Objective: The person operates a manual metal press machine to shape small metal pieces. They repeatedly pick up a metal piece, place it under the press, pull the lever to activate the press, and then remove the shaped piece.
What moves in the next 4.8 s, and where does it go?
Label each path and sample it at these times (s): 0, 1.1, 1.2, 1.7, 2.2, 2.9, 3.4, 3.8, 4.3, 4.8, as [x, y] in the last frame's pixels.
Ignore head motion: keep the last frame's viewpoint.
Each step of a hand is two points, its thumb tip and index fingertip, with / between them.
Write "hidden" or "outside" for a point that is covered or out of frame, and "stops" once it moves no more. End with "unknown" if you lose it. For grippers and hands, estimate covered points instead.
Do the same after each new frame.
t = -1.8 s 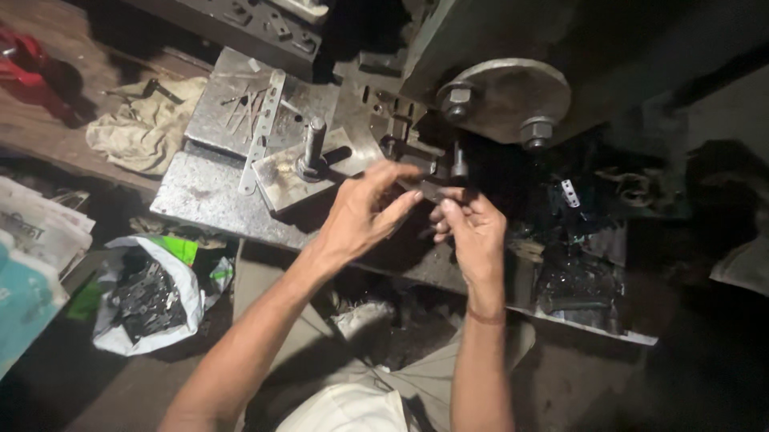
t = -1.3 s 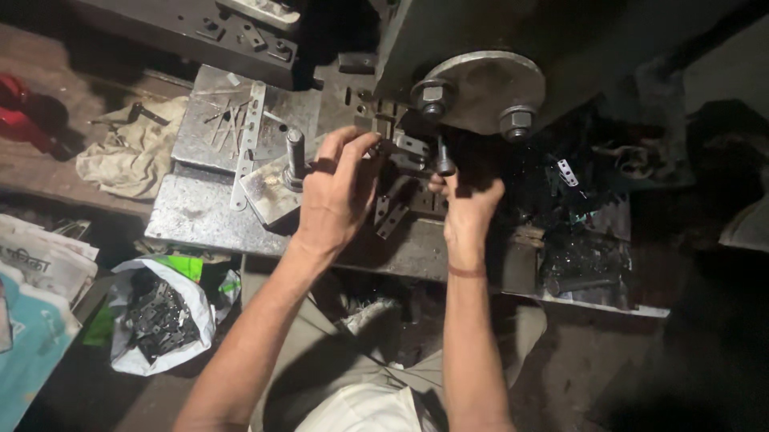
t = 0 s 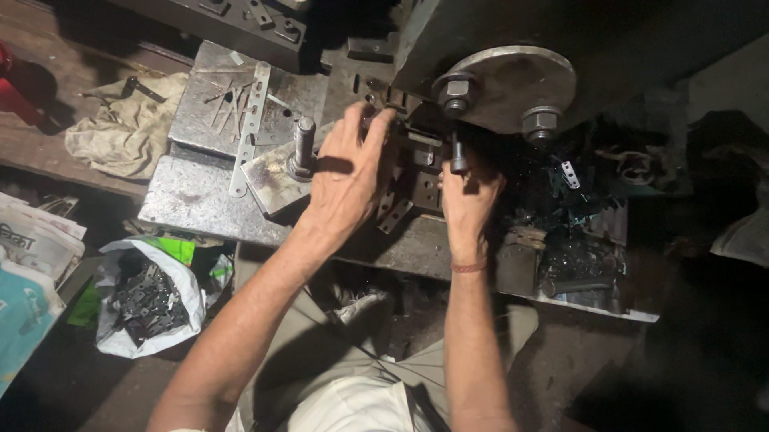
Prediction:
small perforated metal strip: hidden [498, 248] [494, 249] [473, 243] [431, 254] [433, 216] [434, 188] [422, 172] [421, 154] hidden
left hand: [367, 157]/[384, 108] [347, 237]/[353, 218] [346, 235]/[352, 216] [401, 249]/[398, 221] [412, 244]/[409, 212] [367, 143]/[400, 100] [405, 195]/[408, 165] [401, 174]/[392, 134] [366, 156]/[399, 109] [368, 147]/[395, 109]
right hand: [451, 157]/[447, 159] [483, 238]/[498, 237] [477, 239]/[492, 242] [472, 263]/[474, 265] [433, 269]/[435, 251] [454, 156]/[465, 175] [452, 205]/[447, 194] [455, 182]/[458, 178] [459, 152]/[478, 145] [452, 157]/[456, 156]

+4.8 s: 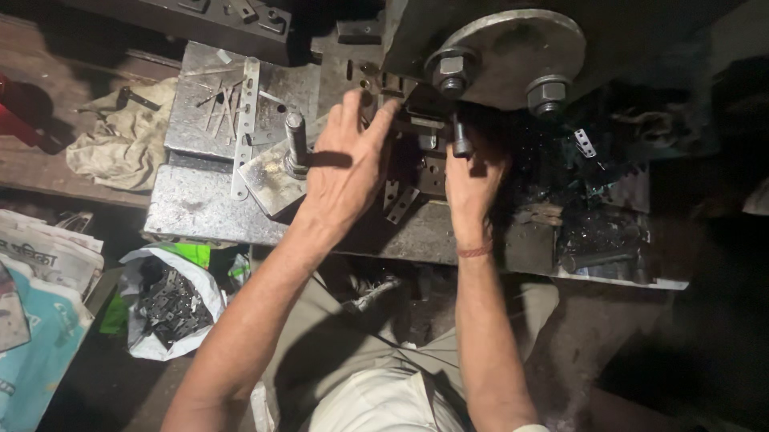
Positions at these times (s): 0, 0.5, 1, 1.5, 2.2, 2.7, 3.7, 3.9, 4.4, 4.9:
small perforated metal strip: [402, 204] [402, 204] [402, 204] [375, 201] [370, 190] [188, 297] hidden hidden hidden hidden
left hand: [363, 139]/[387, 95] [357, 134]/[381, 91] [359, 225]/[340, 190] [390, 211]/[352, 178] [370, 203]/[365, 170] [212, 303]/[187, 290] [358, 320]/[363, 304] [396, 336]/[403, 320] [465, 334]/[484, 314] [520, 215]/[533, 179]
right hand: [454, 139]/[458, 137] [454, 140]/[452, 142] [428, 167]/[429, 140] [396, 178]/[394, 171] [380, 203]/[382, 193] [201, 308]/[202, 296] [554, 248]/[563, 238] [559, 191]/[577, 192] [555, 175]/[568, 169] [538, 177]/[557, 157]

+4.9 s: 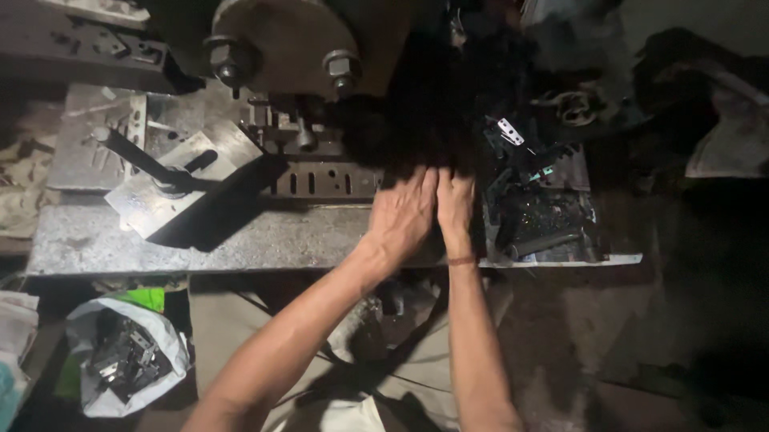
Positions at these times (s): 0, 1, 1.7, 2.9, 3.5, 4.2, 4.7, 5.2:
small perforated metal strip: hidden hidden [462, 140] [360, 151] [331, 203] [341, 154] hidden hidden
left hand: [424, 200]/[429, 165] [434, 236]/[431, 188] [386, 229]/[383, 189] [268, 151]/[253, 113] [300, 209]/[290, 184] [254, 163]/[244, 111] [253, 160]/[257, 112] [248, 155]/[253, 108]
right hand: [443, 163]/[458, 142] [473, 144]/[470, 137] [462, 155]/[464, 155] [362, 164]/[367, 158] [354, 213]/[360, 194] [371, 149]/[392, 130] [345, 134]/[352, 132] [342, 138]/[345, 135]

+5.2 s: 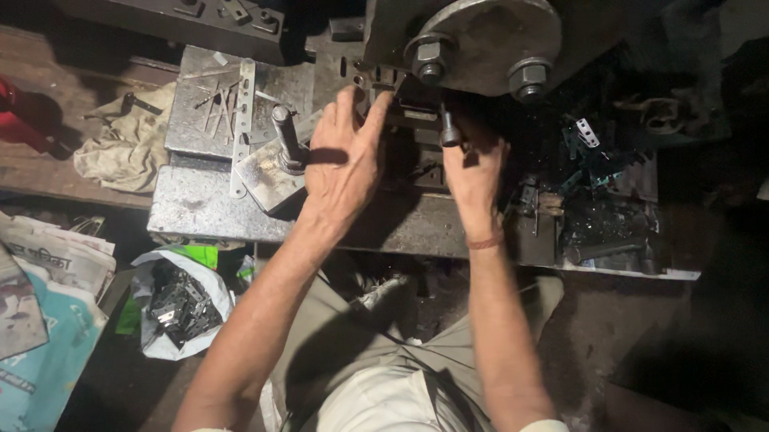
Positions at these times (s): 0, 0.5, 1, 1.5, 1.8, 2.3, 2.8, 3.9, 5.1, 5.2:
small perforated metal strip: hidden hidden [492, 204] [489, 200] [469, 232] [419, 230] [448, 181] [434, 174] [442, 155] [436, 158]
left hand: [363, 135]/[380, 90] [370, 172]/[379, 134] [382, 210]/[385, 193] [384, 211]/[389, 189] [390, 211]/[389, 191] [404, 220]/[399, 207] [380, 184]/[374, 155] [422, 181]/[424, 156] [403, 159]/[404, 126] [412, 174]/[418, 145]
right hand: [451, 127]/[451, 124] [465, 168]/[468, 160] [497, 228]/[507, 221] [488, 214]/[494, 217] [466, 242]/[475, 240] [428, 242]/[432, 228] [449, 211]/[458, 190] [443, 186]/[439, 172] [450, 170]/[451, 161] [437, 175]/[439, 159]

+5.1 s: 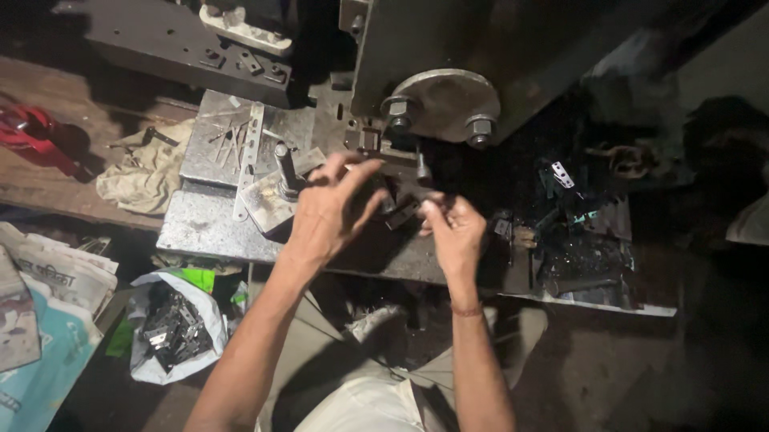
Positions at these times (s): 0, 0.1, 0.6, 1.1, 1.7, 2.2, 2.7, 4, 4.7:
small perforated metal strip: [417, 193] [408, 196] [412, 174] [415, 174] hidden hidden hidden hidden hidden
small perforated metal strip: hidden hidden hidden hidden hidden hidden hidden [425, 256] [432, 218]
left hand: [376, 196]/[377, 167] [385, 210]/[389, 184] [358, 174]/[359, 132] [357, 177]/[366, 137] [350, 176]/[370, 137] [344, 179]/[370, 138] [359, 232]/[368, 204] [424, 261]/[421, 234] [369, 211]/[356, 176]
right hand: [424, 207]/[426, 198] [412, 211]/[414, 197] [444, 170]/[445, 169] [444, 169]/[463, 157] [443, 178]/[455, 169] [440, 175]/[440, 161] [449, 239]/[455, 225] [435, 275]/[441, 269] [438, 240]/[443, 221]

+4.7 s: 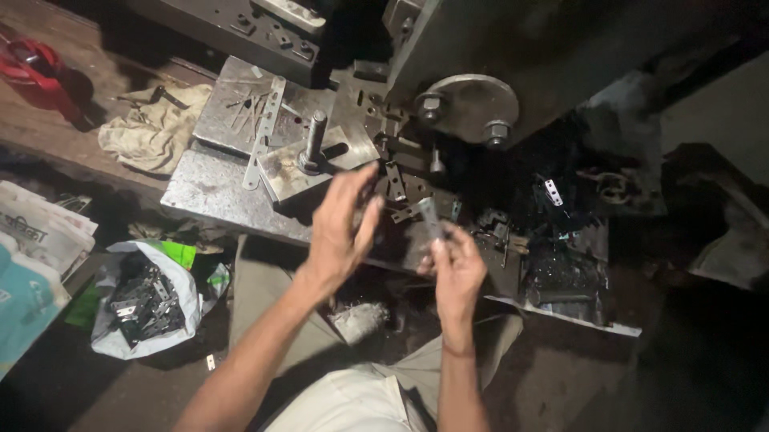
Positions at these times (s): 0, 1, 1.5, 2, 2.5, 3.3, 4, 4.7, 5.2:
small perforated metal strip: [431, 221] [454, 186] [428, 169] [402, 153] [417, 175] [403, 158] [429, 184] [418, 211] [428, 173]
left hand: [379, 204]/[373, 168] [378, 159]/[391, 135] [373, 151]/[378, 123] [369, 151]/[376, 124] [367, 153]/[375, 121] [373, 157]/[380, 121] [365, 159]/[382, 107] [399, 211]/[403, 190] [367, 174]/[385, 129]
right hand: [436, 243]/[442, 225] [461, 188]/[454, 180] [445, 182]/[442, 175] [404, 167]/[406, 165] [425, 198]/[422, 191] [404, 173]/[404, 170] [435, 203]/[432, 195] [429, 223]/[426, 212] [457, 185]/[464, 181]

